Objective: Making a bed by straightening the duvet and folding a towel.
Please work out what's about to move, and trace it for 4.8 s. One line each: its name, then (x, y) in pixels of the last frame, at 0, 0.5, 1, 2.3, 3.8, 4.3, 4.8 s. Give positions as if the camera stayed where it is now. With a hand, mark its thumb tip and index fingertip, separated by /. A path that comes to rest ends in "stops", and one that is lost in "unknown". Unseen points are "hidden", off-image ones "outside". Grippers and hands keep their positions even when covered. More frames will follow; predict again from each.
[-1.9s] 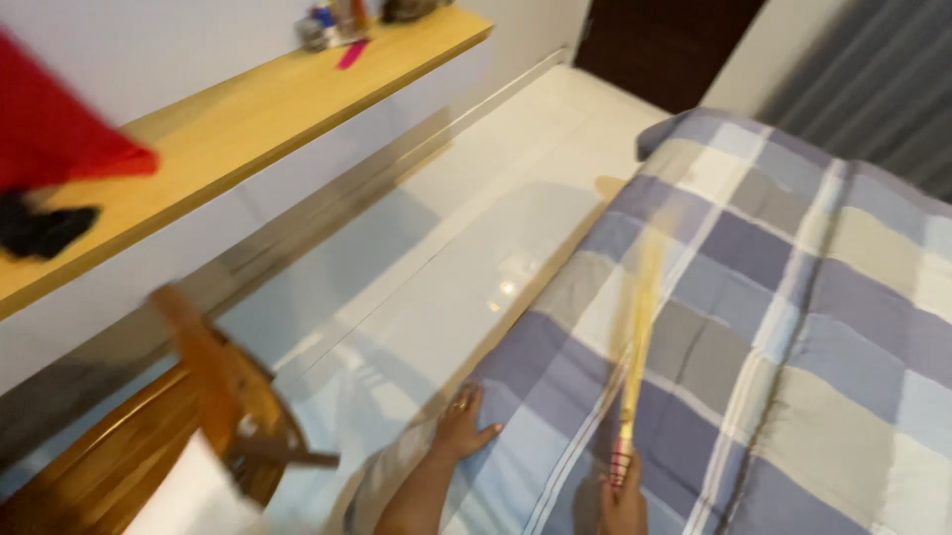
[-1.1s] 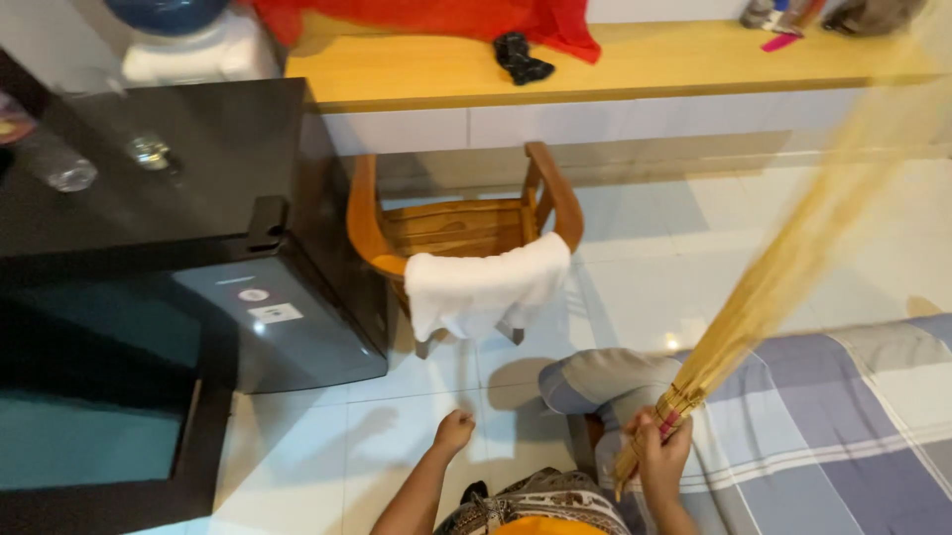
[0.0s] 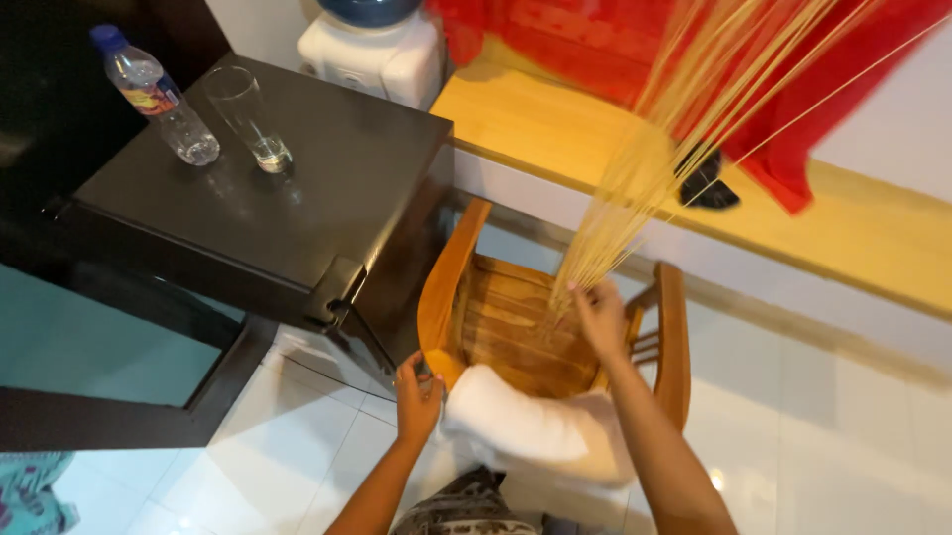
straw stick broom: (647, 163) (537, 191) (526, 179) (549, 240) hidden hidden hidden
white towel: (535, 427) (535, 427) (535, 427) (610, 432) outside outside outside
left hand: (439, 376)/(425, 358) (478, 373)/(455, 350) (491, 388)/(471, 367) (613, 436)/(601, 392) unknown
right hand: (571, 285)/(579, 285) (512, 270)/(521, 274) (503, 267)/(507, 266) (644, 400)/(647, 398) outside unknown

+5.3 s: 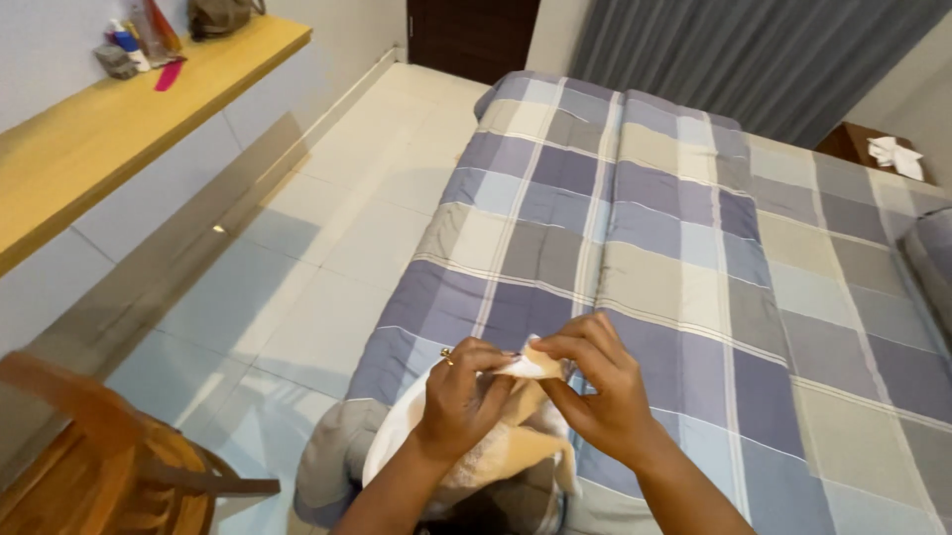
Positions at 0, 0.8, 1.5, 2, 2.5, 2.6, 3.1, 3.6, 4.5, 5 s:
white towel: (491, 438) (647, 419) (668, 388) (676, 318) (584, 364) (584, 391) (551, 377) (537, 366) (478, 365) (536, 312)
left hand: (511, 371)/(508, 360) (585, 369)/(601, 352) (556, 357)/(565, 321) (573, 221)/(588, 199) (368, 235)/(371, 238) (378, 281)/(369, 282) (423, 393)/(391, 387) (439, 363)/(428, 358) (434, 361)/(428, 355) (369, 253)/(379, 232)
right hand: (542, 372)/(538, 342) (757, 334)/(773, 337) outside outside outside outside (634, 382)/(652, 365) (611, 379)/(621, 377) (519, 382)/(526, 383) (746, 321)/(707, 300)

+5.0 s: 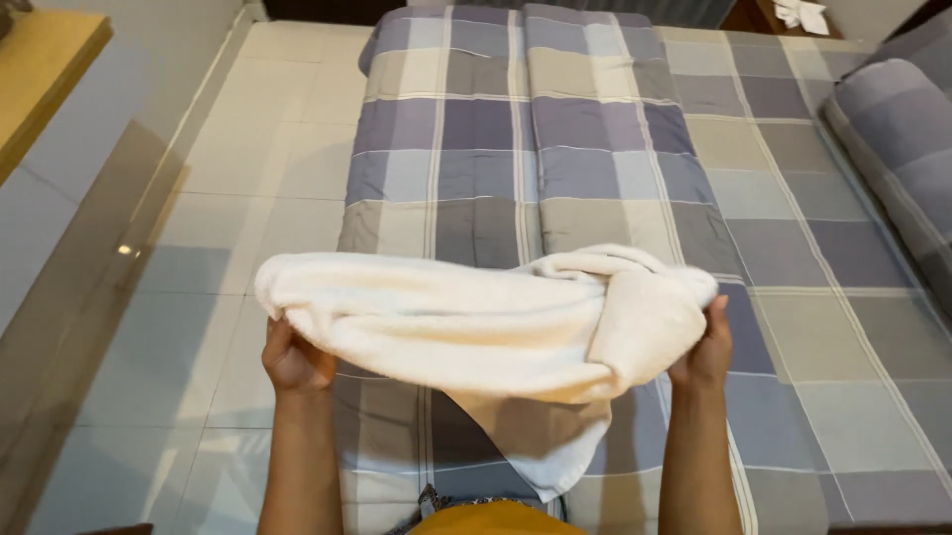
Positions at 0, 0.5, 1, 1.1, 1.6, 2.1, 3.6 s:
white towel: (498, 334) (467, 372) (456, 376) (463, 386) (469, 386) (473, 389) (515, 359)
left hand: (285, 310)/(293, 276) (309, 333)/(325, 312) (270, 339)/(282, 316) (299, 342)/(299, 325) (316, 352)/(317, 334) (228, 364)/(241, 338) (306, 361)/(299, 355)
right hand: (726, 296)/(681, 275) (585, 376)/(584, 379) (572, 389)/(579, 400) (554, 441)/(572, 438) (519, 398)/(535, 396) (669, 355)/(639, 351) (671, 358)/(669, 351)

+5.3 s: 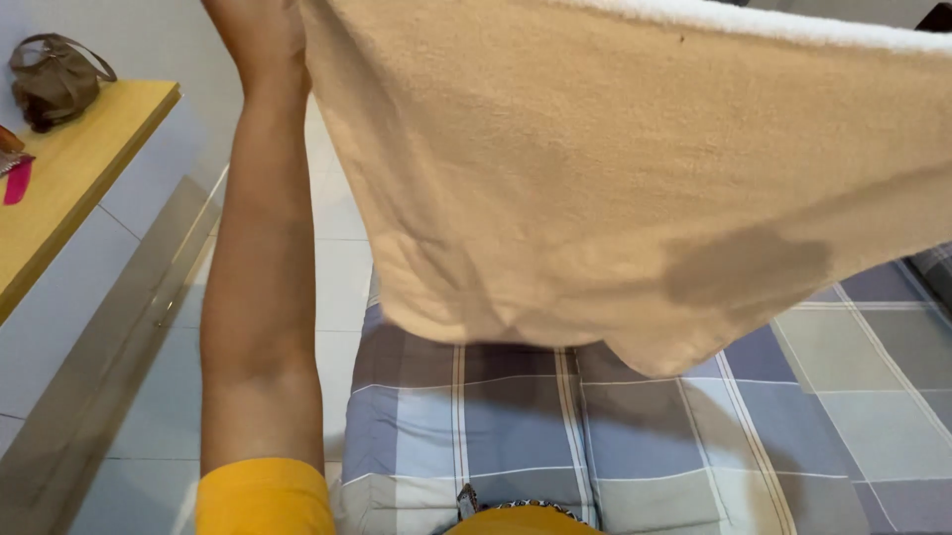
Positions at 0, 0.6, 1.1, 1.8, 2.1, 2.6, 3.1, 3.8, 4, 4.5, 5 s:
white towel: hidden (575, 216) (618, 177) (539, 335) (551, 328) (548, 384) (540, 369) (553, 351) (544, 351) (555, 333) (586, 366)

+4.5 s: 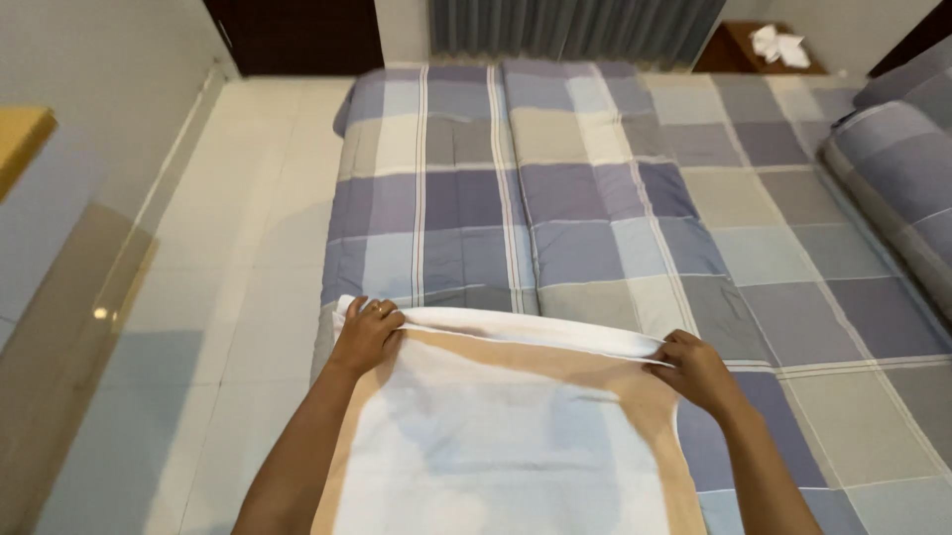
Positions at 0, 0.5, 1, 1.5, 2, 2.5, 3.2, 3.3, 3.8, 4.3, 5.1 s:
white towel: (509, 424) (537, 516) outside outside outside outside outside outside outside outside outside
left hand: (399, 334)/(398, 326) (383, 415)/(357, 405) (321, 488)/(315, 481) (317, 510)/(312, 499) (270, 506)/(272, 488) (300, 484)/(309, 467) (318, 513)/(326, 499) (314, 514)/(320, 497) (207, 500)/(196, 493) (194, 506)/(182, 497) (160, 507)/(151, 507)
right hand: (648, 367)/(657, 360) (773, 467)/(808, 470) outside outside outside outside outside/(827, 534) outside outside outside outside

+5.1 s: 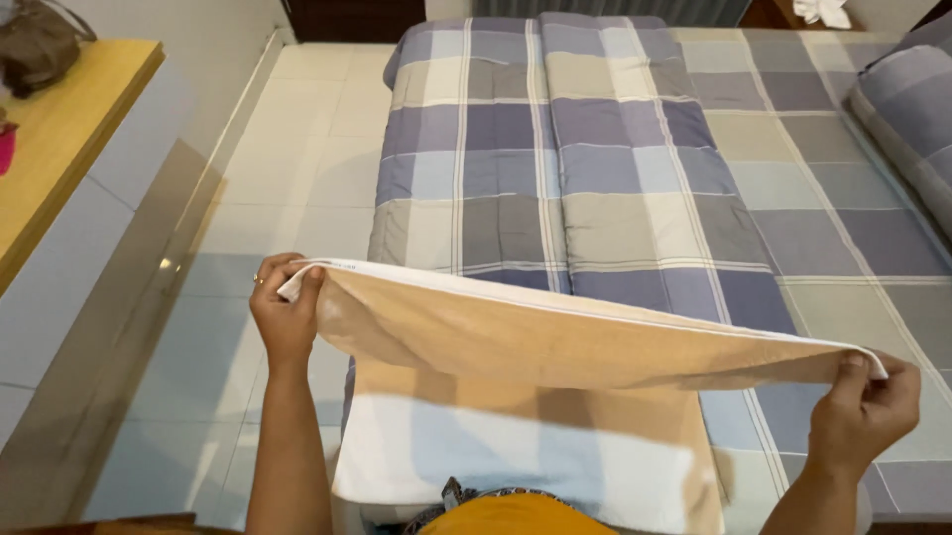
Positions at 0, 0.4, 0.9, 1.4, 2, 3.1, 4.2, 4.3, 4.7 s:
white towel: (535, 379) (539, 395) (528, 370) (508, 364) (514, 354) (499, 338) (499, 422) (498, 407) (500, 357)
left hand: (319, 270)/(314, 270) (303, 287)/(278, 260) (331, 232)/(320, 232) (395, 339)/(371, 315) (340, 451)/(317, 446) (291, 429)/(273, 448) (212, 434)/(212, 427) (210, 429)/(209, 418) (233, 363)/(238, 346)
right hand: (854, 365)/(853, 369) (882, 368)/(880, 372) (767, 242)/(770, 256) (624, 333)/(636, 313) (661, 429)/(692, 423) (710, 463)/(734, 466) (858, 499)/(857, 485) (853, 480)/(848, 461) (780, 366)/(774, 356)

